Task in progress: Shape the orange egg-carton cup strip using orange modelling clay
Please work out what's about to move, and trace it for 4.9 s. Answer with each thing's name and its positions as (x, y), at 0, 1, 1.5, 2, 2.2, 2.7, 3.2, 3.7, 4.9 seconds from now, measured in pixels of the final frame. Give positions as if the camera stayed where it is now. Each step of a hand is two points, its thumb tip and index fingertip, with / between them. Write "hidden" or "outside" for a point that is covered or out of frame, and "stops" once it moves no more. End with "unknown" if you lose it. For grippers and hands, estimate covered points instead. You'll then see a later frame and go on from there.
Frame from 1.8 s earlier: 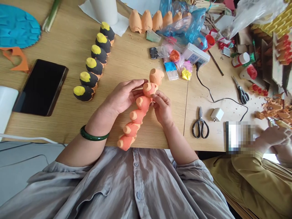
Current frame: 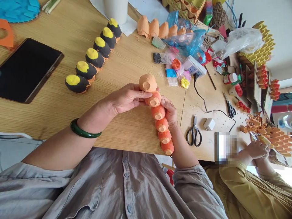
orange egg-carton cup strip coated with clay: (159, 118) (154, 117) (157, 117) (155, 114) (156, 114) (153, 116) (148, 116) (144, 117) (145, 116)
left hand: (156, 92)/(155, 90) (151, 92)/(153, 82) (154, 89)/(154, 85) (157, 94)/(153, 76) (159, 101)/(154, 73) (160, 101)/(159, 81) (161, 95)/(161, 86) (160, 100)/(160, 87) (162, 92)/(160, 95)
right hand: (158, 96)/(157, 103) (152, 98)/(151, 103) (158, 97)/(155, 98) (157, 95)/(156, 97) (159, 93)/(157, 97) (158, 95)/(157, 99) (159, 93)/(158, 106) (158, 96)/(153, 108) (157, 96)/(151, 106)

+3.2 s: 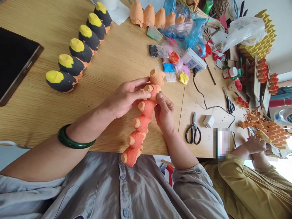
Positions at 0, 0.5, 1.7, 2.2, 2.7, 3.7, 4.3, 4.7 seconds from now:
orange egg-carton cup strip coated with clay: (144, 116) (140, 117) (141, 116) (150, 117) (156, 119) (157, 119) (158, 116) (150, 117)
left hand: (158, 93)/(158, 82) (157, 99)/(157, 84) (159, 89)/(157, 93) (155, 95)/(158, 93) (158, 98)/(155, 88) (164, 96)/(154, 91) stops
right hand: (156, 91)/(155, 105) (155, 94)/(150, 107) (154, 94)/(148, 104) (158, 90)/(157, 98) (161, 90)/(157, 95) (160, 89)/(156, 97) (163, 87)/(156, 93) (157, 89)/(155, 96)

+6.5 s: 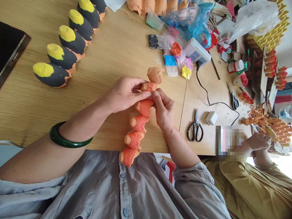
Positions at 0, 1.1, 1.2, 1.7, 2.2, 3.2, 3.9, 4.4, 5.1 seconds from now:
orange egg-carton cup strip coated with clay: (141, 116) (139, 114) (139, 114) (141, 115) (142, 115) (151, 115) (150, 119) (149, 119) (155, 120)
left hand: (155, 95)/(152, 92) (154, 86)/(150, 84) (152, 86)/(149, 84) (156, 84)/(152, 85) (163, 87)/(157, 87) (152, 83)/(149, 82) (156, 91)/(151, 85) (152, 89)/(152, 81) (156, 87)/(153, 79)
right hand: (152, 89)/(150, 103) (150, 95)/(142, 97) (149, 95)/(142, 98) (152, 90)/(145, 95) (152, 89)/(148, 100) (157, 87)/(154, 100) (153, 92)/(151, 106) (153, 94)/(148, 105) (162, 90)/(155, 101)

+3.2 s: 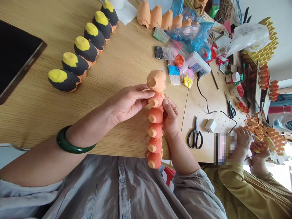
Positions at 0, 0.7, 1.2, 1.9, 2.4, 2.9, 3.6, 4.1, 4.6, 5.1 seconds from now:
orange egg-carton cup strip coated with clay: (156, 122) (155, 126) (154, 126) (160, 127) (158, 125) (157, 126) (160, 126) (156, 126) (164, 122) (151, 118)
left hand: (158, 92)/(155, 91) (163, 101)/(158, 95) (158, 98)/(158, 91) (161, 97)/(160, 89) (162, 95)/(161, 92) (161, 99)/(161, 90) (163, 95)/(160, 88) (159, 94)/(160, 88) (157, 86)/(156, 91) (154, 84)/(152, 87)
right hand: (163, 97)/(158, 108) (159, 101)/(155, 113) (159, 103)/(153, 112) (168, 100)/(159, 109) (164, 98)/(159, 110) (164, 99)/(159, 112) (167, 99)/(160, 110) (161, 97)/(156, 107) (169, 90)/(162, 99) (161, 91)/(159, 101)

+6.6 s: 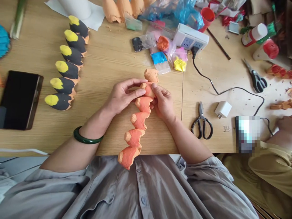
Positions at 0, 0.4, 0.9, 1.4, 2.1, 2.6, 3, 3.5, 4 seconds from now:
small lump of orange modelling clay: hidden hidden (159, 85) (148, 87) (144, 92) (144, 91) (144, 93) stops
left hand: (151, 89)/(146, 83) (143, 84)/(138, 78) (143, 88)/(139, 77) (144, 86)/(145, 88) (144, 95)/(146, 89) (146, 94)/(147, 89) (143, 92)/(144, 93) stops
right hand: (149, 74)/(149, 92) (149, 81)/(149, 88) (158, 75)/(152, 83) (144, 84)/(143, 86) (141, 85)/(144, 99) (141, 84)/(144, 99) stops

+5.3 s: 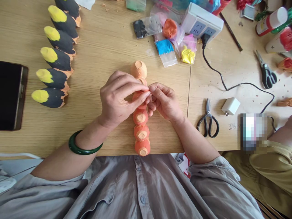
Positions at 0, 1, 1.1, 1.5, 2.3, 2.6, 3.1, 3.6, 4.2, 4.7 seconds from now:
orange egg-carton cup strip coated with clay: (141, 111) (140, 109) (140, 109) (132, 112) (145, 117) (142, 117) (143, 117) (145, 117) stops
small lump of orange modelling clay: (149, 91) (154, 88) (154, 87) (150, 91) hidden hidden hidden hidden hidden hidden
left hand: (150, 91)/(150, 90) (134, 70)/(130, 70) (132, 70)/(130, 70) (134, 68)/(130, 72) (144, 77)/(143, 75) (148, 82)/(150, 81) (146, 83)/(149, 82) (143, 78)/(148, 81) (149, 87)/(146, 79) (147, 87)/(153, 85)
right hand: (148, 79)/(149, 94) (144, 85)/(147, 82) (145, 84)/(147, 82) (150, 79)/(148, 89) (163, 68)/(143, 86) (159, 71)/(140, 88) (159, 71)/(141, 89) (162, 70)/(141, 88) (161, 70)/(142, 89) (161, 71)/(144, 86)

